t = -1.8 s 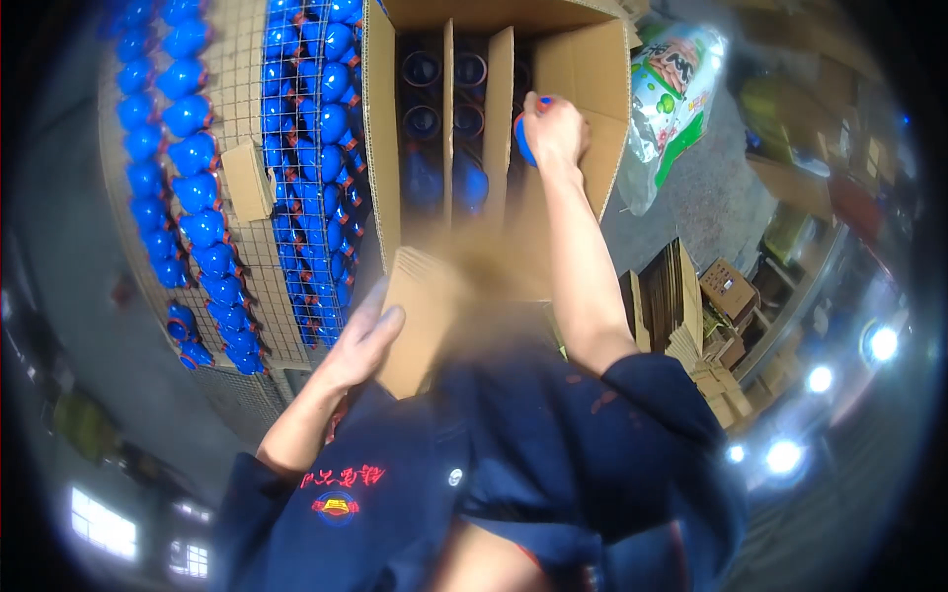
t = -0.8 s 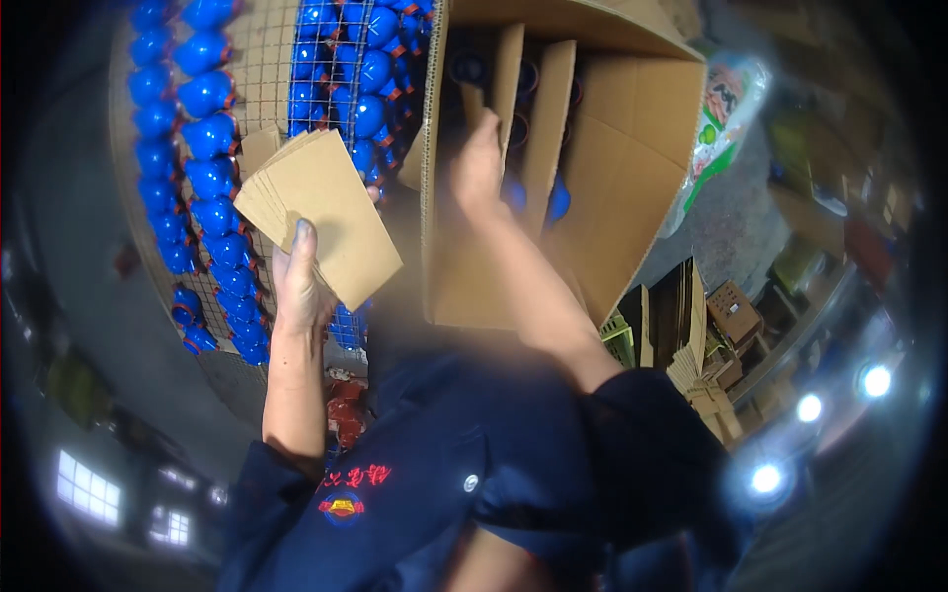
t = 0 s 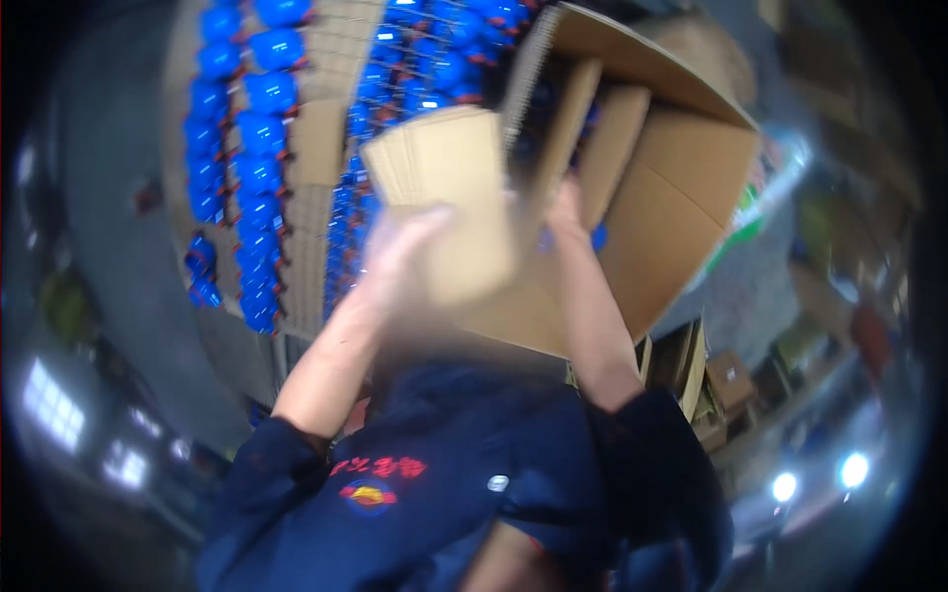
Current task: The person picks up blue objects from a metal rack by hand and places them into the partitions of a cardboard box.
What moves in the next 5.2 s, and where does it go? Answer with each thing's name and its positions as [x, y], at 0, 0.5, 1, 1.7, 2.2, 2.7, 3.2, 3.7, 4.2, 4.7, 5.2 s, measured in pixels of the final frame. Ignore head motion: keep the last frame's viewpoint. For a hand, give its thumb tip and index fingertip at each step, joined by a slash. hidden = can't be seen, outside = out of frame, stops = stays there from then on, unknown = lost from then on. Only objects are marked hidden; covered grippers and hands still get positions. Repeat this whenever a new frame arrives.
stack of small cardboard cards: [447, 200] [395, 249] [249, 323] [224, 325] [227, 330] [281, 364] [327, 309] [319, 264] [379, 341] [381, 333] [284, 219]
blue housing with red rims: [201, 259] [201, 259] [201, 259] [309, 258] [368, 244] [444, 282] [551, 160] [538, 153] [527, 148] [518, 143] [518, 143]
blue housing with red rims: [204, 292] [204, 292] [204, 292] [204, 292] [203, 307] [277, 296] [356, 225] [352, 176] [473, 232] [599, 146] hidden
left hand: [453, 212]/[462, 172] [389, 255]/[395, 213] [228, 296]/[239, 282] [205, 302]/[213, 293] [208, 316]/[211, 317] [248, 338]/[257, 310] [300, 267]/[317, 247] [305, 204]/[321, 204] [401, 252]/[453, 238] [361, 258]/[399, 253] [271, 182]/[233, 188]
right hand: [550, 178]/[557, 171] [624, 171]/[650, 152] [634, 147]/[650, 120] [242, 244]/[258, 243] [335, 226]/[325, 229] [448, 271]/[404, 254] [557, 146]/[576, 129] [521, 129]/[527, 117] [516, 313]/[493, 253] [617, 109]/[620, 113] [568, 112]/[588, 111]

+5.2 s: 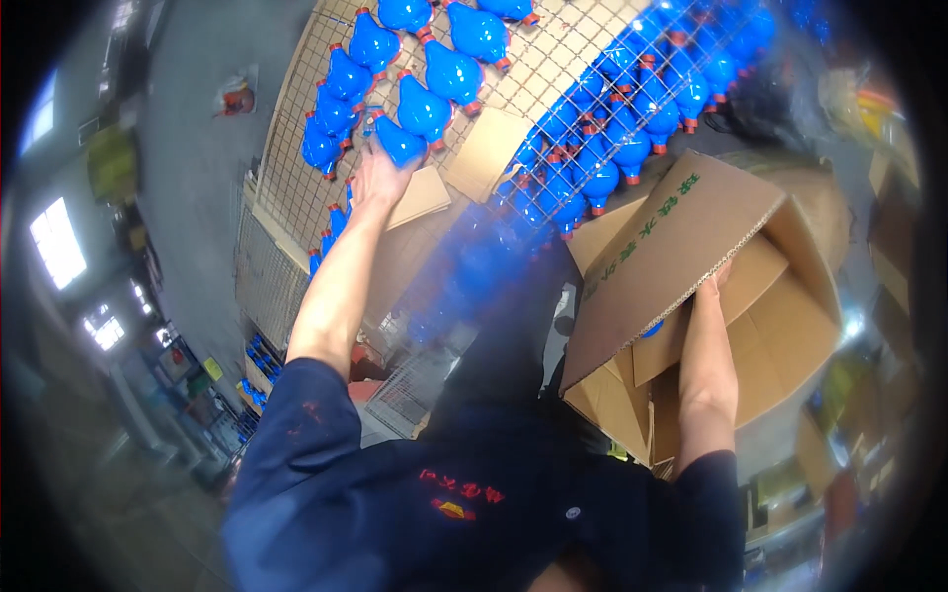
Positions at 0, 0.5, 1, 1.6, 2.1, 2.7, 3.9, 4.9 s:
stack of small cardboard cards: [415, 197] [354, 289] [492, 400] [563, 435] [534, 321] [572, 295] [625, 276] [427, 198]
blue housing with red rims: [397, 141] [385, 207] [532, 307] [760, 365] [706, 314] [722, 310] hidden hidden
left hand: [421, 154]/[373, 137] [361, 227]/[376, 217] [507, 319]/[567, 321] [584, 390]/[596, 397] [529, 314]/[559, 288] [554, 297]/[581, 261] [655, 301]/[651, 257] [430, 151]/[443, 157]
right hand: [706, 229]/[718, 233] [696, 234]/[702, 229] [686, 241]/[710, 224] [789, 369]/[788, 352] [737, 280]/[745, 272] [687, 260]/[694, 253] [737, 292]/[753, 284] [743, 275]/[754, 267]

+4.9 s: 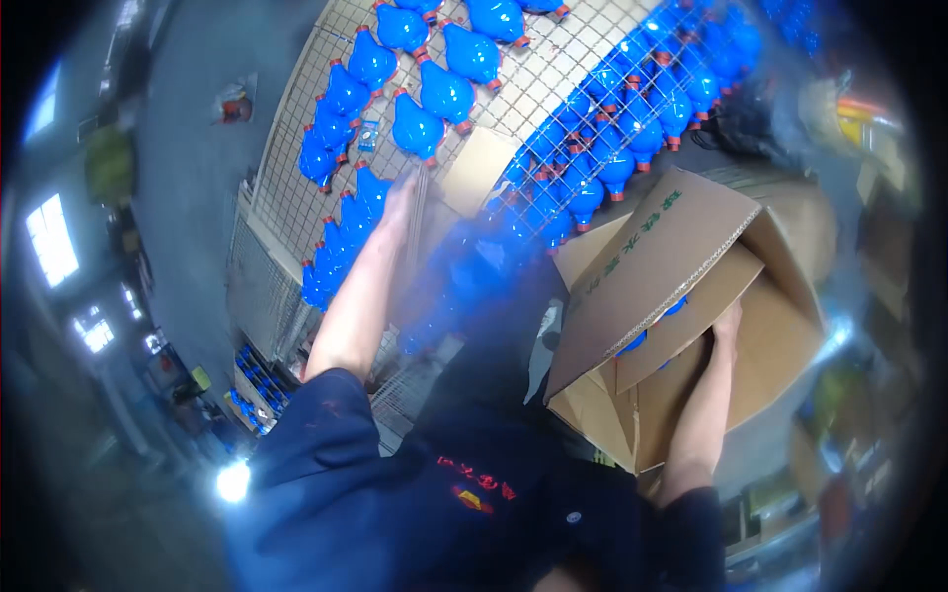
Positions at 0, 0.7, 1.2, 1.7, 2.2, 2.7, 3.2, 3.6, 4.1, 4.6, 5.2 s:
stack of small cardboard cards: [415, 215] [404, 277] [360, 278] [442, 358] [459, 364] [462, 348] [433, 316] [418, 299] [356, 265] [395, 332] [540, 477]
blue housing with red rims: [416, 127] [580, 296] [564, 345] [678, 326] [739, 230] hidden hidden hidden hidden hidden [670, 213]
blue housing with red rims: [372, 191] [372, 191] [364, 207] [498, 250] [516, 253] [521, 237] [582, 284] [702, 365] [742, 274] [748, 289] [758, 316]
blue housing with red rims: [355, 219] [355, 219] [355, 219] [355, 219] [355, 219] [355, 219] [355, 219] [355, 219] [348, 221] [421, 257] [660, 425]
left hand: [418, 170]/[430, 175] [398, 245]/[413, 243] [352, 235]/[373, 236] [467, 294]/[490, 304] [498, 318]/[514, 301] [492, 286]/[523, 301] [561, 358]/[575, 371] [427, 278]/[415, 264] [366, 232]/[333, 218] [383, 276]/[414, 282] [606, 468]/[615, 441]
right hand: [723, 284]/[734, 276] [599, 233]/[534, 242] [642, 283]/[556, 315] [728, 325]/[718, 316] [730, 212]/[750, 222] [699, 205]/[717, 212] [710, 228]/[715, 215] [755, 343]/[738, 327] [763, 280]/[768, 280] [712, 244]/[719, 246] [737, 388]/[707, 368]

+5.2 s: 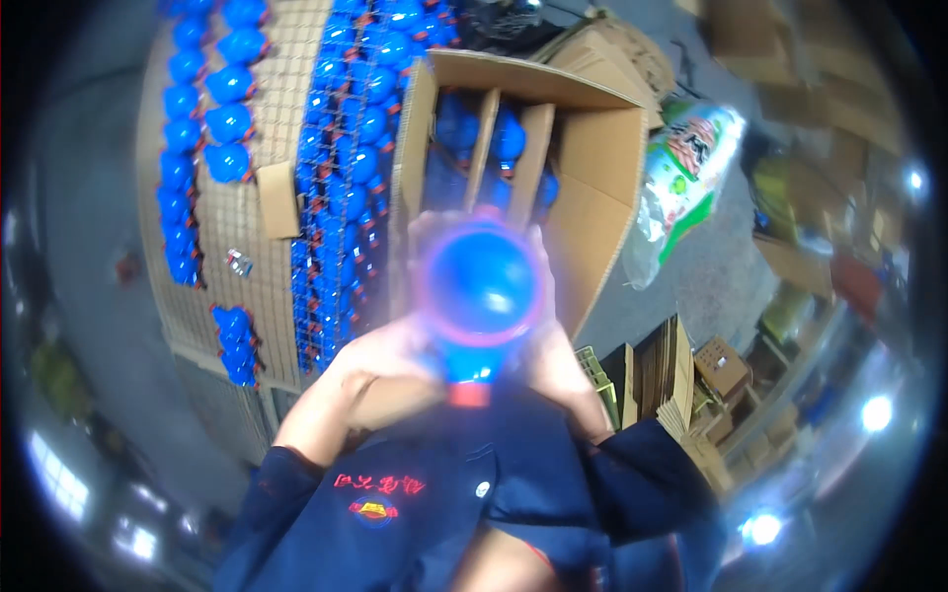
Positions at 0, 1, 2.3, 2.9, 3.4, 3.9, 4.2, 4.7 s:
stack of small cardboard cards: [393, 401] [503, 178] hidden hidden [414, 362] [399, 421] [406, 441] [453, 418]
blue housing with red rims: [478, 296] [555, 136] hidden [572, 154] stops
long cardboard strip: hidden hidden hidden [753, 53] [545, 210] [478, 242] [471, 168] [471, 168]
long cardboard strip: hidden hidden hidden hidden [530, 208] [373, 255] [378, 264] [454, 221]
long cardboard strip: hidden hidden hidden hidden [507, 198] [363, 251] [349, 268] [397, 216]
left hand: [450, 364]/[465, 340] [542, 203]/[542, 203] [380, 182]/[374, 190] [384, 180]/[374, 164] [483, 342]/[489, 288] [409, 370]/[406, 331] [419, 379]/[411, 346] [470, 352]/[461, 323]
right hand: [545, 216]/[490, 217] [555, 126]/[575, 127] [635, 60]/[638, 65] [787, 107]/[790, 111] [528, 360]/[530, 353] [480, 281]/[494, 262] [479, 231]/[484, 211] [500, 216]/[498, 205]

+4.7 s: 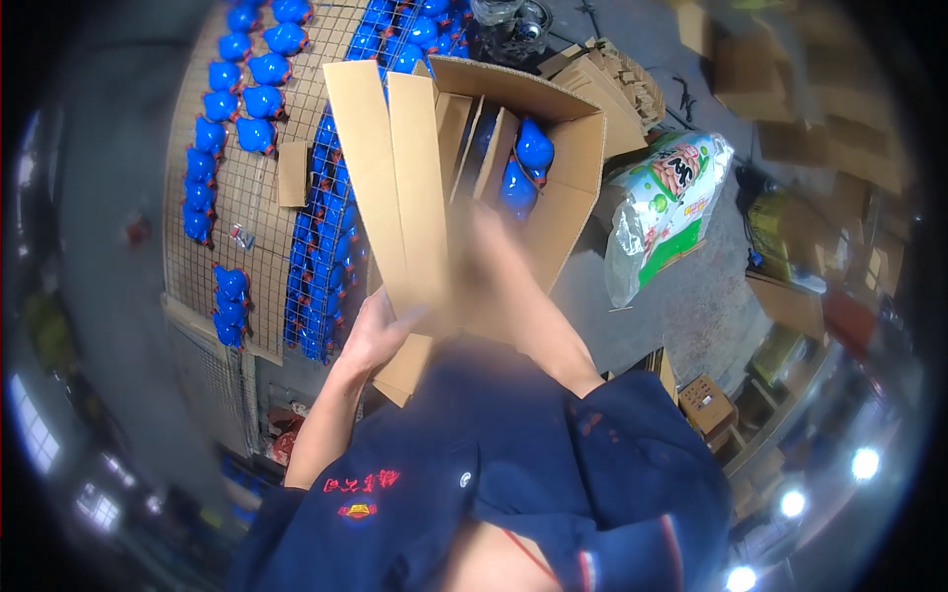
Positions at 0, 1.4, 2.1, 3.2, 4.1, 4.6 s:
stack of small cardboard cards: [403, 370] [315, 325] [271, 349] [329, 380] [246, 340] [243, 350]
blue housing with red rims: [231, 284] [231, 284] [234, 292] [321, 281] hidden hidden
blue housing with red rims: [231, 309] [231, 309] [231, 309] [231, 309] [232, 308] [299, 322]
long cardboard strip: [421, 200] [478, 175] stops
long cardboard strip: [370, 185] [555, 200] hidden [526, 185] stops
left hand: [423, 308]/[418, 284] [309, 296]/[313, 287] [259, 316]/[277, 317] [326, 360]/[319, 354] [243, 312]/[221, 312] [234, 328]/[226, 324]
right hand: [468, 206]/[469, 199] [548, 228]/[566, 219] [270, 255]/[275, 248] [368, 228]/[351, 235] [439, 195]/[442, 178] [285, 266]/[276, 290]

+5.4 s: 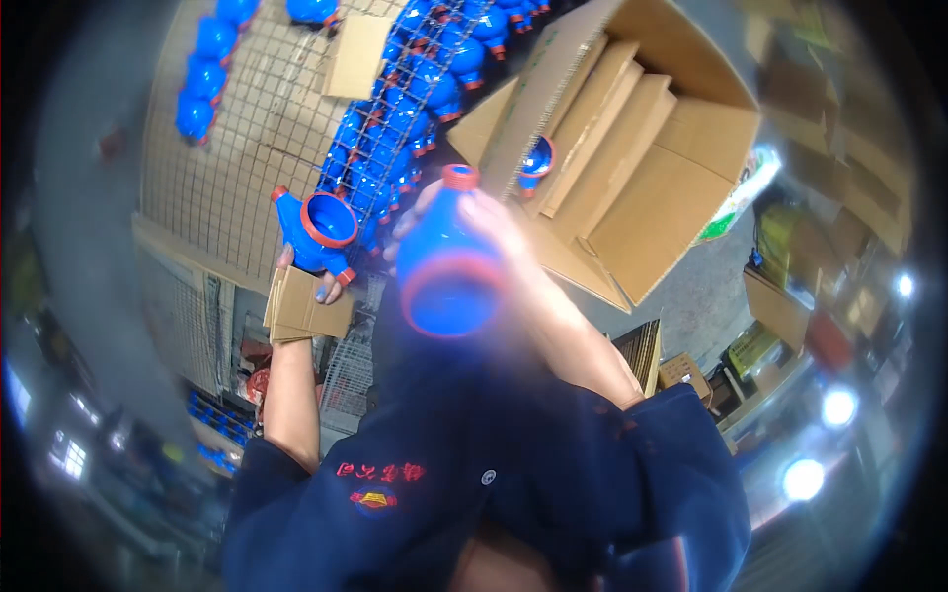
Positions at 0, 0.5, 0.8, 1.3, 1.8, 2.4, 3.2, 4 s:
stack of small cardboard cards: [308, 305] [408, 333] [467, 347] [511, 281] [477, 187] [465, 148] [555, 139] [310, 65]
blue housing with red rims: [450, 259] [564, 182] [569, 191] stops
blue housing with red rims: [317, 232] [429, 219] [473, 216] [647, 198] [610, 196] [609, 212] stops
small cardboard card: hidden hidden hidden hidden hidden hidden [599, 154] [592, 122]
left hand: [279, 244]/[316, 237] [419, 266]/[441, 224] [515, 275]/[450, 178] [523, 219]/[524, 222] [475, 163]/[501, 158] [451, 122]/[478, 112] [560, 140]/[551, 124] [330, 61]/[311, 49]
right hand: [475, 189]/[426, 202] [569, 147]/[577, 144] [576, 160]/[587, 132] [640, 232]/[669, 191] [595, 198]/[609, 183] [543, 112]/[554, 101] [613, 158]/[608, 144] [628, 101]/[646, 75]

